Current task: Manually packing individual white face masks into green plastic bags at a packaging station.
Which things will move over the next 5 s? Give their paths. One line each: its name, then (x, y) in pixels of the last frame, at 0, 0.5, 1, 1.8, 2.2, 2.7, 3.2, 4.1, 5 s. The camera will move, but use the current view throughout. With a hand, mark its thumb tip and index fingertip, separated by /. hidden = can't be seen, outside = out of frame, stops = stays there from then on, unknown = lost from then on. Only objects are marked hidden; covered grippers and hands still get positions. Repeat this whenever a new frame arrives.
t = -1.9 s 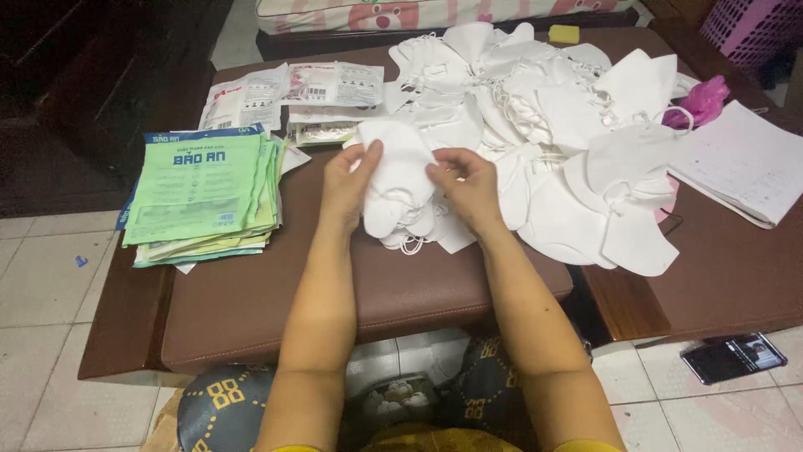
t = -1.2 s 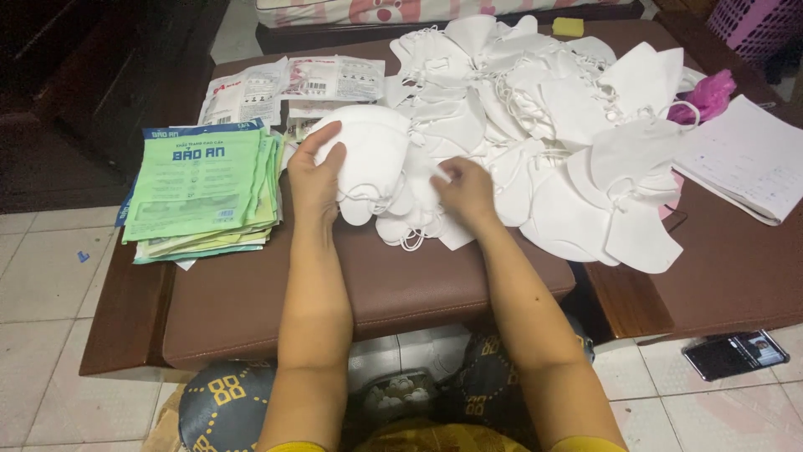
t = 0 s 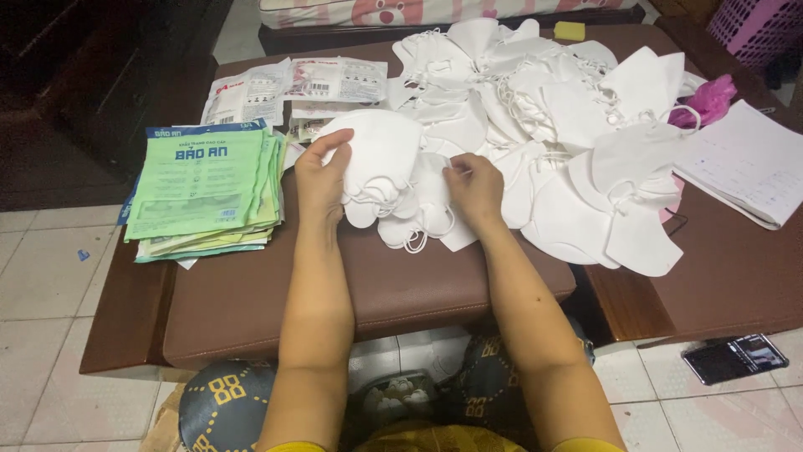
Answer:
stack of white face masks: (373, 158) (405, 161) (354, 151) (373, 162) (375, 162) (376, 163) (381, 165) (379, 166) (353, 149)
left hand: (347, 147)/(347, 132) (372, 136)/(375, 139) (329, 139)/(292, 115) (344, 146)/(343, 134) (349, 148)/(351, 135) (349, 147)/(349, 135) (358, 136)/(357, 133) (357, 148)/(356, 135) (320, 135)/(308, 128)
right hand: (447, 172)/(451, 162) (466, 145)/(469, 142) (420, 192)/(438, 165) (454, 163)/(459, 156) (470, 174)/(479, 146) (485, 148)/(486, 142) (505, 138)/(507, 134) (474, 163)/(482, 156) (441, 170)/(445, 158)

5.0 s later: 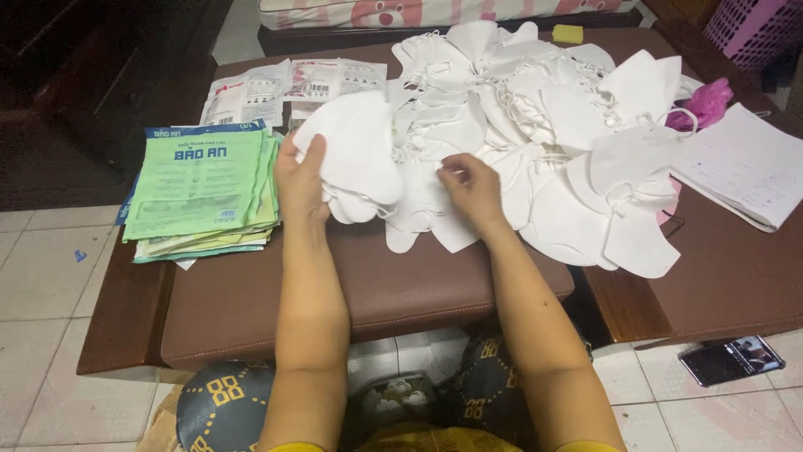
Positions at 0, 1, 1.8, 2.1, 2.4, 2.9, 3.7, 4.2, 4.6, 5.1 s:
stack of white face masks: (353, 151) (405, 186) (403, 192) (429, 148) (419, 166) (422, 153) (434, 164) (435, 174) (414, 163) (397, 160)
left hand: (321, 137)/(308, 129) (410, 158)/(394, 144) (381, 163)/(374, 138) (372, 144)/(388, 158) (402, 223)/(396, 184) (414, 173)/(392, 152) (439, 209)/(411, 153) (435, 217)/(401, 123) (422, 161)/(396, 144) (388, 145)/(390, 139)
right hand: (440, 172)/(445, 161) (442, 176)/(443, 164) (415, 198)/(415, 149) (434, 179)/(441, 156) (427, 211)/(448, 155) (441, 227)/(460, 140) (424, 202)/(448, 152) (430, 189)/(462, 131) (428, 192)/(465, 123) (445, 180)/(460, 128)

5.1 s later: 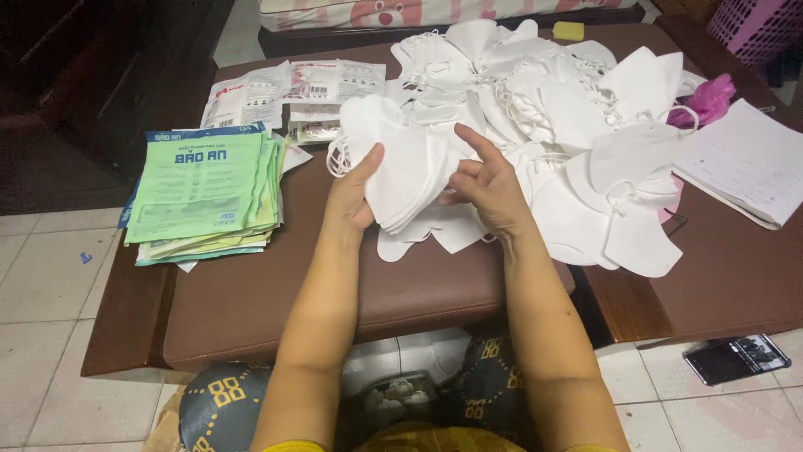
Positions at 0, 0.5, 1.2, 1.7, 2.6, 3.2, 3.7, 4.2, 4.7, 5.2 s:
right hand: (444, 181)/(459, 128) (445, 174)/(445, 164) (440, 176)/(440, 159) (442, 174)/(448, 149) (437, 172)/(441, 154) (424, 198)/(437, 165) (423, 196)/(437, 162) (433, 176)/(437, 165) (433, 177)/(448, 150) (442, 167)/(457, 134)

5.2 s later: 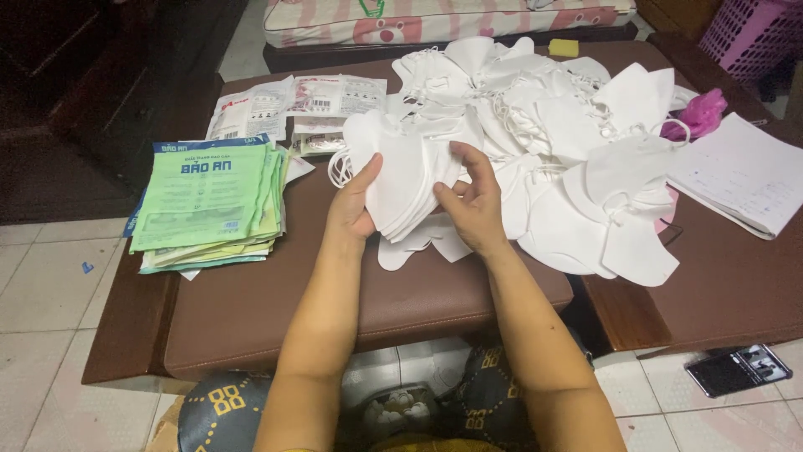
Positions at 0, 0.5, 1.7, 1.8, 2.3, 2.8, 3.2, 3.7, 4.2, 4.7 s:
stack of white face masks: (397, 173) (397, 173) (523, 106) (515, 108) (469, 151) (474, 151) (488, 143) (482, 156) (433, 212) (418, 184)
green Bao An plastic bag: (202, 192) (202, 192) (202, 192) (202, 192) (204, 193) (215, 187) (384, 222) (371, 223) (341, 222) (332, 219)
left hand: (386, 153)/(400, 151) (388, 152)/(400, 149) (401, 179)/(375, 146) (385, 171)/(375, 151) (247, 244)/(232, 223) (227, 218)/(251, 201) (304, 261)/(324, 252) (426, 227)/(410, 206) (392, 211)/(386, 210) (436, 208)/(408, 188)
right hand: (439, 180)/(454, 149) (437, 184)/(443, 164) (536, 144)/(563, 122) (523, 144)/(551, 128) (486, 166)/(504, 141) (488, 166)/(507, 139) (501, 157)/(525, 140) (501, 167)/(518, 146) (454, 215)/(455, 187) (443, 214)/(450, 179)

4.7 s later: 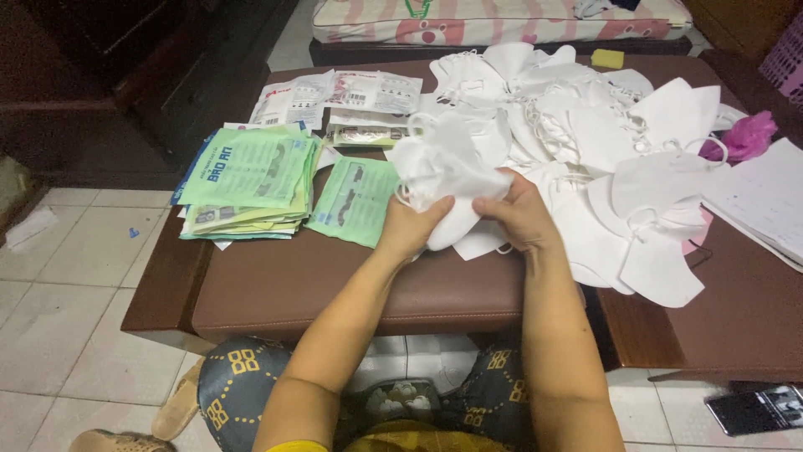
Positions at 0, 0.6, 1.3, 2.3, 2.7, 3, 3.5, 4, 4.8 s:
stack of white face masks: (449, 176) (464, 197) (468, 168) (449, 214) (455, 201) (454, 197) (444, 198) hidden hidden
green Bao An plastic bag: (358, 201) (358, 201) (358, 201) (369, 179) (385, 170) (397, 159) (391, 170) (404, 173) (398, 246)
left hand: (464, 200)/(439, 180) (463, 229)/(446, 200) (450, 198)/(424, 180) (398, 193)/(396, 188) (420, 197)/(420, 187) (435, 202)/(435, 188) (428, 193)/(426, 179) (453, 222)/(455, 209) (422, 184)/(410, 183)
right hand: (471, 208)/(482, 174) (471, 229)/(468, 203) (467, 189)/(477, 165) (462, 222)/(464, 204) (455, 202)/(462, 190) (437, 200)/(449, 184) (436, 210)/(434, 207) (427, 220)/(425, 226) (432, 220)/(436, 193)

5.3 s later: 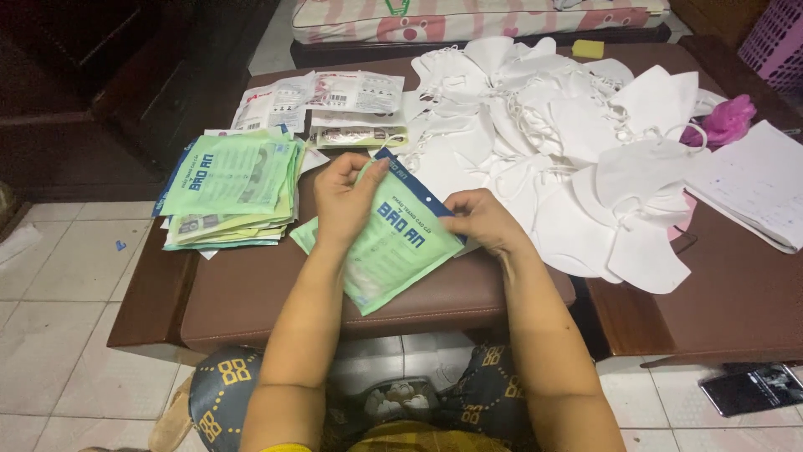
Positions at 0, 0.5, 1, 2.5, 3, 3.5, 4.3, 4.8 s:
green Bao An plastic bag: (383, 235) (415, 238) (436, 229) (354, 104) (274, 91) stops
single white face mask: hidden hidden hidden hidden (472, 190) (428, 192) (396, 212) (416, 221)
left hand: (382, 159)/(376, 165) (387, 185)/(362, 155) (381, 201)/(369, 183) (472, 230)/(473, 229) (387, 181)/(387, 182) (335, 176)/(339, 180) (337, 178)/(345, 185) (426, 248)/(413, 209)
right hand: (435, 227)/(438, 218) (442, 191)/(453, 187) (466, 171)/(475, 174) (393, 96)/(394, 98) (474, 108)/(475, 99) (433, 199)/(445, 169) (407, 186)/(402, 182) (425, 189)/(429, 185)

